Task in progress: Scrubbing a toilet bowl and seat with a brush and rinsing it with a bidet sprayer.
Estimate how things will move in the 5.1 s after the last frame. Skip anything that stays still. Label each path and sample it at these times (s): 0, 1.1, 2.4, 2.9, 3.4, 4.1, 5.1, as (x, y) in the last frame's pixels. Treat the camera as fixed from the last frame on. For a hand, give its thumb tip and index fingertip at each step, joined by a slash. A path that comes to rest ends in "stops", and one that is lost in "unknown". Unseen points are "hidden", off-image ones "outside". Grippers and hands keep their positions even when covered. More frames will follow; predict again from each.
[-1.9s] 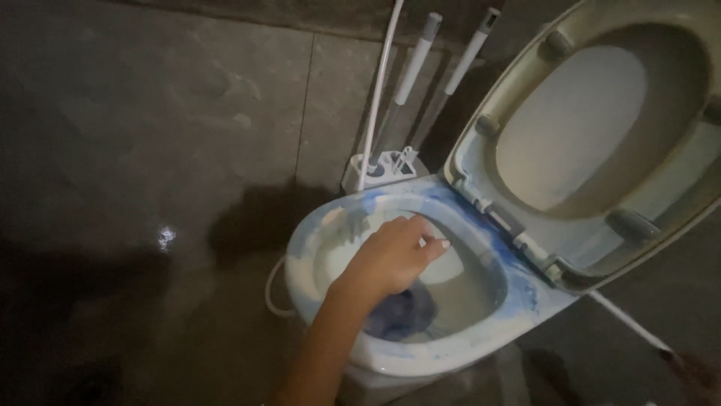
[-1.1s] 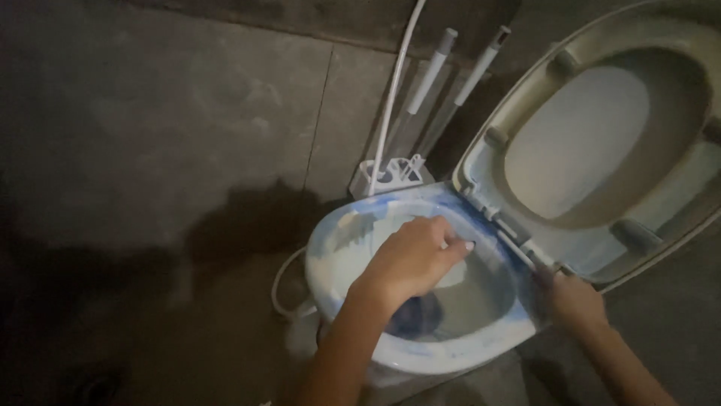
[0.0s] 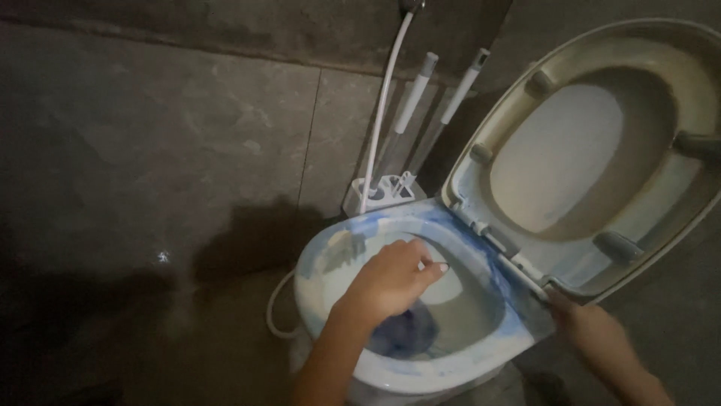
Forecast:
white scrub brush with blue bristles: (530, 284) (502, 264) (492, 281) (499, 260) (487, 282) (499, 269) (466, 240)
left hand: (444, 268)/(425, 271) (432, 266)/(416, 267) (439, 273)/(422, 272) (434, 268)/(418, 268) (437, 269)/(420, 269) (432, 268)/(415, 269) (429, 257)/(412, 261)
right hand: (555, 321)/(557, 317) (523, 300)/(520, 278) (505, 308)/(493, 280) (524, 298)/(520, 277) (507, 309)/(508, 300) (527, 307)/(519, 273) (484, 262)/(491, 265)

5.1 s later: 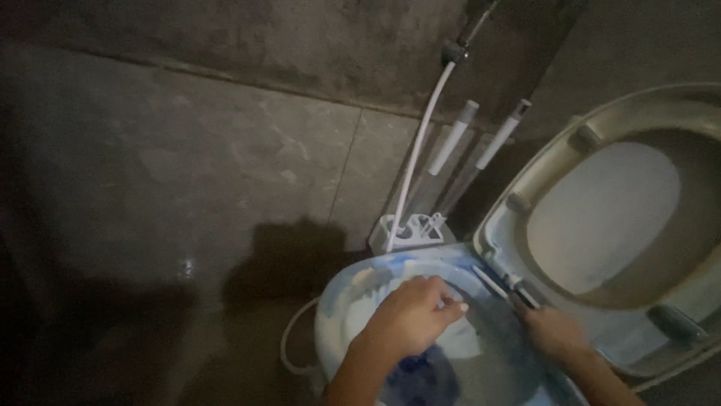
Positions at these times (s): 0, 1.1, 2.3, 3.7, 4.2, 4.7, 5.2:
white scrub brush with blue bristles: (498, 290) (495, 272) (437, 247) (470, 249) (475, 287) (465, 264) (480, 262)
left hand: (464, 308)/(444, 309) (456, 289)/(440, 289) (422, 250)/(403, 250) (396, 214)/(393, 220) (395, 216)/(390, 227) (400, 237)/(399, 248) (405, 236)/(404, 245)
right hand: (516, 317)/(524, 321) (497, 300)/(504, 295) (461, 270)/(459, 262) (482, 263)/(482, 270) (499, 299)/(497, 299) (480, 282)/(480, 287) (492, 282)/(493, 287)

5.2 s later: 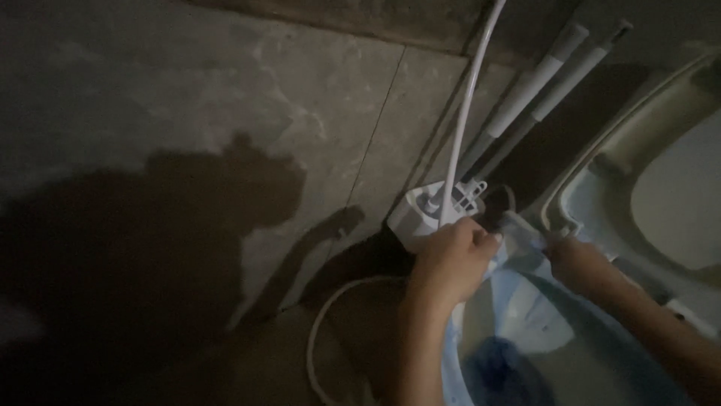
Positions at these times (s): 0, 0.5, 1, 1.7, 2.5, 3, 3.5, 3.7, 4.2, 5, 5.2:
white scrub brush with blue bristles: (532, 233) (524, 240) (478, 301) (469, 289) (454, 357) (438, 341) outside outside outside outside outside
left hand: (495, 237)/(484, 244) (498, 231)/(486, 233) (498, 231)/(481, 230) (488, 221)/(476, 224) (447, 222)/(434, 224) (442, 222)/(431, 224) (445, 226)/(426, 222) (451, 232)/(430, 225) (462, 249)/(438, 246) (502, 263)/(475, 254) (499, 269)/(473, 265)
right hand: (551, 258)/(549, 262) (530, 268)/(528, 268) (510, 325)/(493, 285) (512, 315)/(500, 307) (503, 355)/(505, 385) (500, 362)/(481, 352) outside outside outside outside outside

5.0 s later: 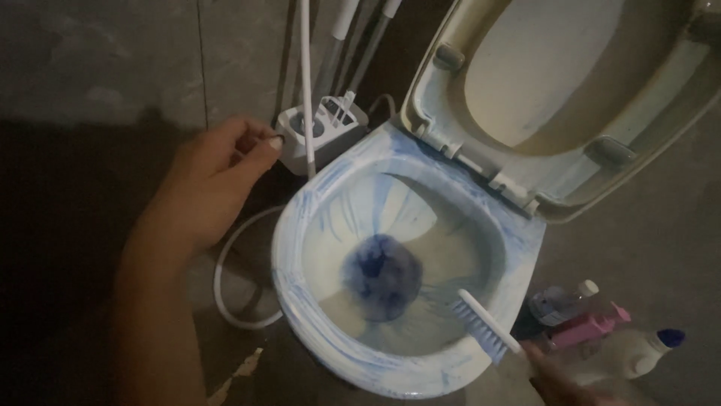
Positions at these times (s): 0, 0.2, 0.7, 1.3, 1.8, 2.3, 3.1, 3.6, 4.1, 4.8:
white scrub brush with blue bristles: (496, 328) (547, 265) (505, 269) (521, 295) (522, 285) (470, 364) (444, 375) (471, 360) (457, 374) (478, 344)
left hand: (277, 143)/(269, 143) (271, 149)/(265, 153) (370, 200)/(365, 196) (391, 211)/(380, 205) (378, 207)/(371, 205) (364, 191)/(359, 185) (358, 187)/(351, 181) (356, 187)/(351, 178) (337, 191)/(337, 188) (364, 185)/(358, 178)
right hand: (573, 345)/(564, 334) (575, 318)/(569, 311) (533, 336)/(521, 321) (553, 351)/(545, 331) (549, 348)/(542, 328) (532, 392)/(527, 369) outside outside/(488, 401) outside/(514, 398) (527, 378)/(514, 359)

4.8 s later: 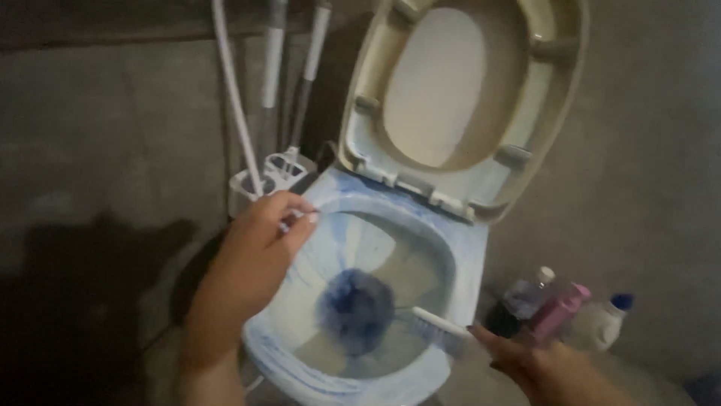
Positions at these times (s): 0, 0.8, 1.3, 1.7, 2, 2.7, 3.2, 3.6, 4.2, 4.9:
white scrub brush with blue bristles: (451, 328) (451, 241) (424, 312) (436, 303) (486, 257) (510, 209) (439, 206) (435, 208) (428, 192) (412, 189)
left hand: (313, 218)/(308, 214) (287, 182)/(284, 183) (260, 167)/(261, 168) (265, 168)/(264, 165) (278, 179)/(277, 181) (303, 203)/(297, 202) (304, 212)/(298, 211) (320, 210)/(313, 212) (344, 210)/(335, 211) (327, 196)/(320, 193)
right hand: (494, 345)/(482, 333) (474, 240)/(459, 240) (446, 314)/(431, 312) (472, 316)/(465, 311) (525, 298)/(516, 295) (549, 255)/(546, 244) (472, 241)/(463, 231) (461, 238)/(447, 209) (454, 222)/(441, 197) (385, 207)/(385, 205)

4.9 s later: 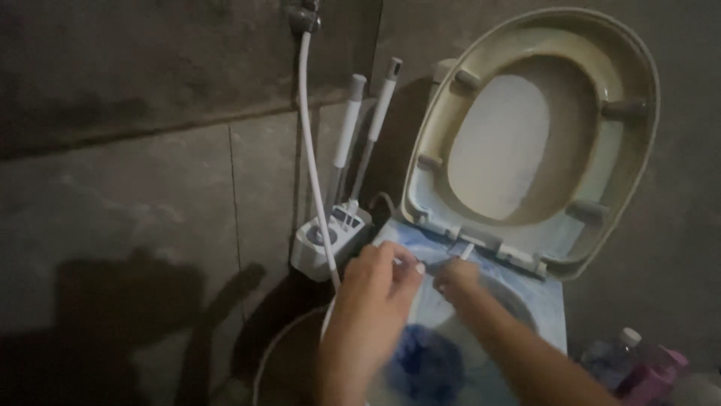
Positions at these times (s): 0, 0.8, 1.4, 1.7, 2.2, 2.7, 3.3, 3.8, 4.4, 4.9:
white scrub brush with blue bristles: (465, 254) (471, 245) (469, 262) (465, 256) (457, 248) (468, 251) (458, 251) (460, 245) (486, 264) (480, 264)
left hand: (420, 270)/(408, 266) (412, 259)/(402, 249) (405, 272)/(403, 257) (411, 262)/(402, 257) (415, 268)/(405, 258) (414, 266)/(407, 260) (419, 262)/(410, 255) (419, 265)/(411, 258) (416, 268)/(407, 259) (423, 275)/(416, 264)
right hand: (437, 273)/(437, 270) (434, 262)/(428, 265) (455, 270)/(451, 275) (459, 300)/(467, 294) (451, 286)/(457, 284) (462, 293)/(457, 291) (428, 284)/(427, 274) (439, 285)/(439, 275) (511, 304)/(500, 269) (500, 291)/(494, 274)

